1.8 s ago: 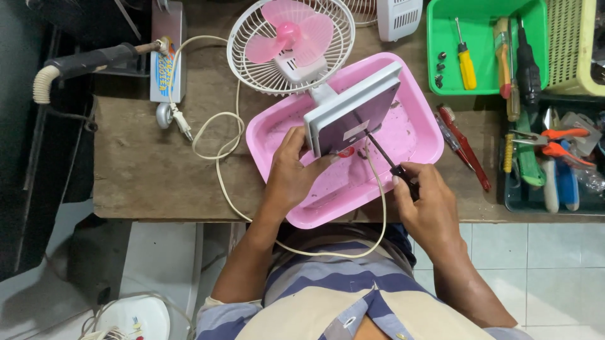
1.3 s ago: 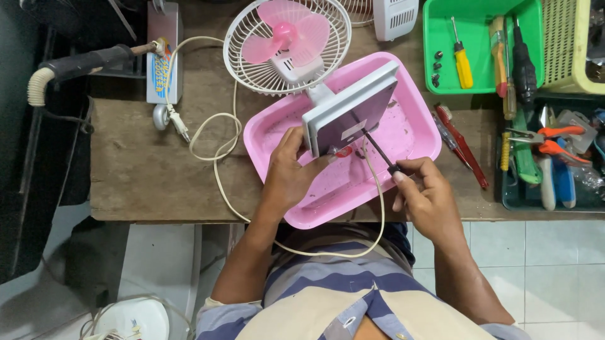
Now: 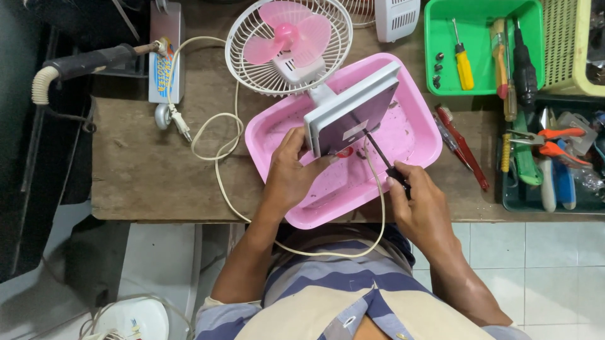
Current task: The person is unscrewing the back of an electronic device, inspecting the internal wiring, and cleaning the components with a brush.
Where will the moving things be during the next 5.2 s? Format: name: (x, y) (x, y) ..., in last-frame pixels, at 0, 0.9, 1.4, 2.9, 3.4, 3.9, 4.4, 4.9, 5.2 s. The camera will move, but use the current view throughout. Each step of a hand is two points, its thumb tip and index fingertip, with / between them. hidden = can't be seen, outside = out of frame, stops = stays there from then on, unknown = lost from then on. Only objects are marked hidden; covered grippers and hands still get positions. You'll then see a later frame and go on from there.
black-handled screwdriver: (390, 170) (391, 169) (394, 173) (428, 168) (448, 166) (530, 81) (460, 61) (451, 48) (447, 49)
left hand: (335, 159)/(322, 136) (335, 159)/(323, 136) (336, 159)/(320, 133) (302, 154)/(288, 126) (281, 165)/(289, 188) (287, 98)/(294, 90) (286, 77)/(291, 82) (288, 81)/(294, 82) (287, 83)/(293, 84)
right hand: (390, 182)/(397, 166) (399, 179)/(396, 165) (398, 185)/(396, 166) (429, 177)/(429, 161) (442, 174)/(442, 161) (498, 70)/(516, 87) (450, 68)/(455, 70) (443, 53)/(452, 54) (442, 56)/(448, 54)

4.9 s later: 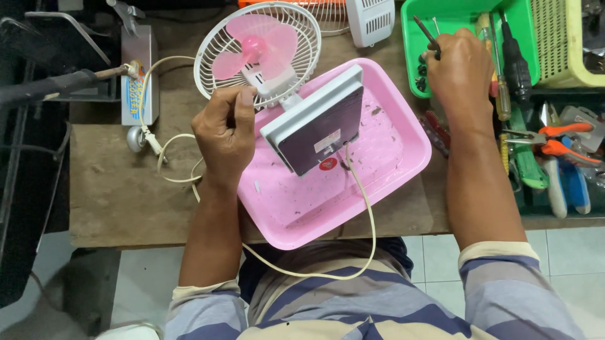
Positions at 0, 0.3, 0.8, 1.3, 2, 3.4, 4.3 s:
black-handled screwdriver: (435, 47) (431, 49) (456, 45) (442, 95) (381, 104) (368, 141) (368, 141)
small black rubber foot with screw: hidden hidden (425, 51) (407, 117) (360, 195) (348, 206) (347, 206)
left hand: (244, 93)/(253, 95) (243, 96)/(252, 97) (218, 90)/(225, 89) (415, 148)/(417, 124) (369, 201)/(363, 198) (350, 217)/(345, 199) (347, 213)/(344, 196)
right hand: (427, 53)/(436, 53) (427, 57)/(433, 54) (432, 48)/(433, 51) (417, 108)/(410, 108) (367, 102)/(368, 101) (359, 204)/(357, 205) (357, 203)/(353, 206)

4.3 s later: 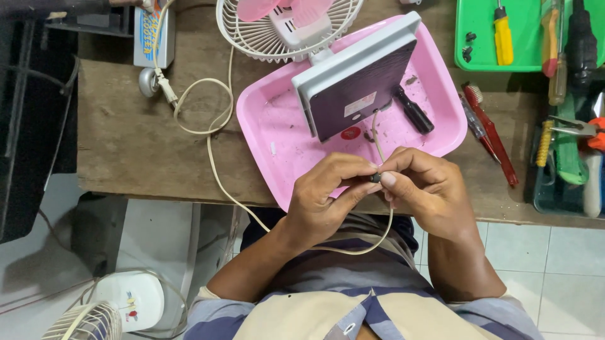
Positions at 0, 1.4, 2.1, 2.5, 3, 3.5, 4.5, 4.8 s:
small black rubber foot with screw: (375, 177) (369, 170) (366, 168) (362, 165) (364, 166) (365, 167) (358, 166) (358, 168)
left hand: (375, 184)/(376, 165) (362, 174)/(369, 163) (361, 173)/(361, 156) (357, 168)/(357, 153) (355, 168)/(361, 158) (354, 170)/(362, 163) (346, 164)/(358, 158) (347, 166)/(359, 160)
right hand: (385, 175)/(379, 178) (378, 176)/(372, 163) (371, 173)/(364, 162) (368, 169)/(363, 159) (370, 171)/(363, 160) (371, 171)/(363, 162) (363, 169)/(360, 160) (365, 172)/(362, 157)

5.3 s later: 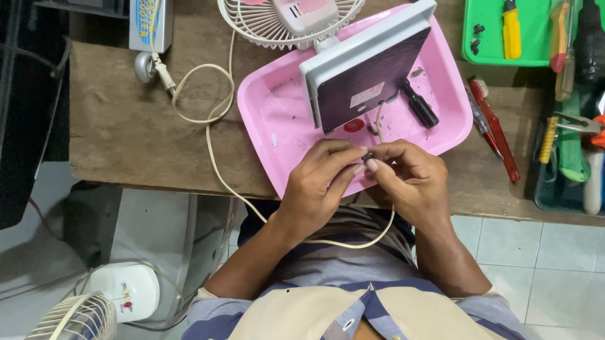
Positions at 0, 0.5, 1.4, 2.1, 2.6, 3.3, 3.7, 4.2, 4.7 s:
small black rubber foot with screw: (368, 157) (363, 166) (367, 168) (360, 173) (361, 160) (356, 163) stops
left hand: (358, 161)/(365, 148) (361, 171)/(366, 158) (362, 171)/(366, 158) (356, 174)/(359, 166) (350, 163)/(359, 156) (353, 164)/(352, 160) (349, 167)/(349, 161) (349, 164)/(347, 158) (346, 166)/(344, 163)
right hand: (371, 164)/(372, 154) (375, 169)/(373, 163) (376, 170)/(371, 163) (365, 177)/(359, 168) (365, 162)/(361, 153) (361, 165)/(359, 159) (361, 170)/(358, 160) (358, 171)/(359, 150) (354, 168)/(355, 155)

